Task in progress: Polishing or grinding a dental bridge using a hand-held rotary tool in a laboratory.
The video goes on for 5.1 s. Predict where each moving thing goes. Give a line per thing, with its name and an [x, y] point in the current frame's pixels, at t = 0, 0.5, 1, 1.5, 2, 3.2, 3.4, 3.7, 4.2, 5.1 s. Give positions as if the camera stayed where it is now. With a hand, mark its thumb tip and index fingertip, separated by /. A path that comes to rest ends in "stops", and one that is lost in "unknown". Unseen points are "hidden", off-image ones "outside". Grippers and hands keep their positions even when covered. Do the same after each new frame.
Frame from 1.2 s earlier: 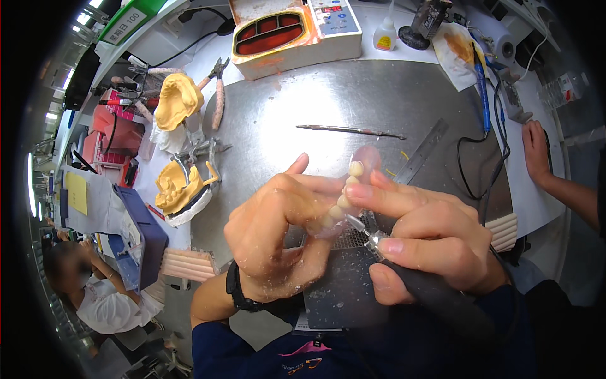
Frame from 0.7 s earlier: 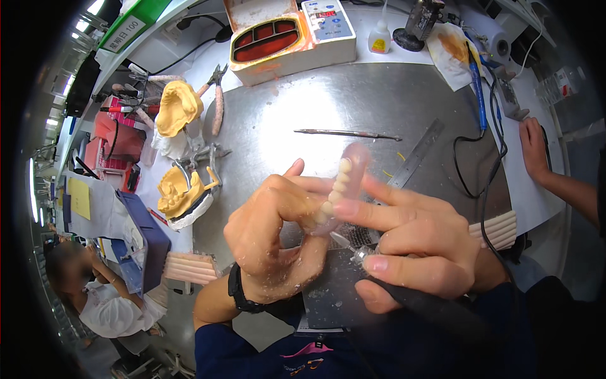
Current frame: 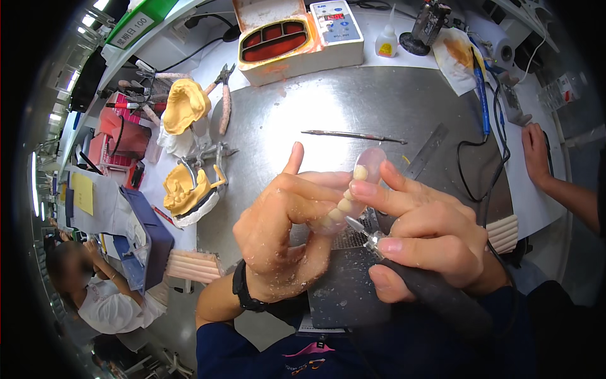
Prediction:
dark rotary grinding handpiece: [428, 287] [424, 291] [433, 286] [430, 283] [443, 280] [431, 280] [432, 282] [431, 281] [431, 282] [435, 280]
left hand: [336, 207]/[334, 211] [328, 207]/[331, 207] [334, 208]/[340, 208] [335, 206]/[335, 213] [346, 210]/[333, 211] [347, 208]/[330, 222] unknown
right hand: [367, 267]/[389, 244] [363, 271]/[379, 252] [373, 272]/[397, 249] [370, 266]/[391, 245] [382, 271]/[410, 245] [369, 260]/[393, 240] [371, 263]/[395, 242] [369, 264]/[392, 243] [371, 265]/[389, 246] [371, 260]/[393, 241]

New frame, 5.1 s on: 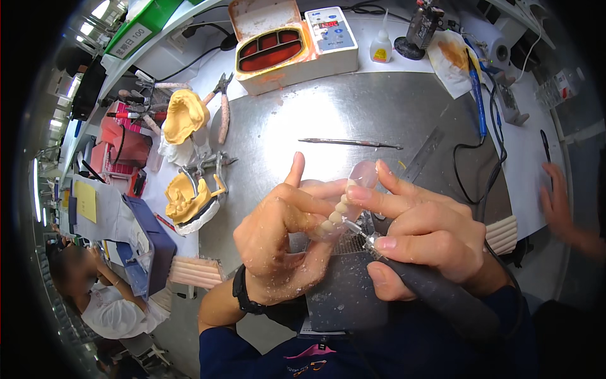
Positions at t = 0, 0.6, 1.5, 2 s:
pink denture with white teeth: [347, 202] [346, 203] [345, 202] [334, 198]
dark rotary grinding handpiece: [429, 284] [428, 288] [424, 287] [447, 288]
left hand: [340, 214]/[324, 228] [342, 216]/[326, 227] [344, 219]/[327, 225] [333, 214]/[314, 209]
right hand: [366, 265]/[386, 247] [366, 271]/[384, 252] [362, 272]/[380, 251] [379, 299]/[395, 258]

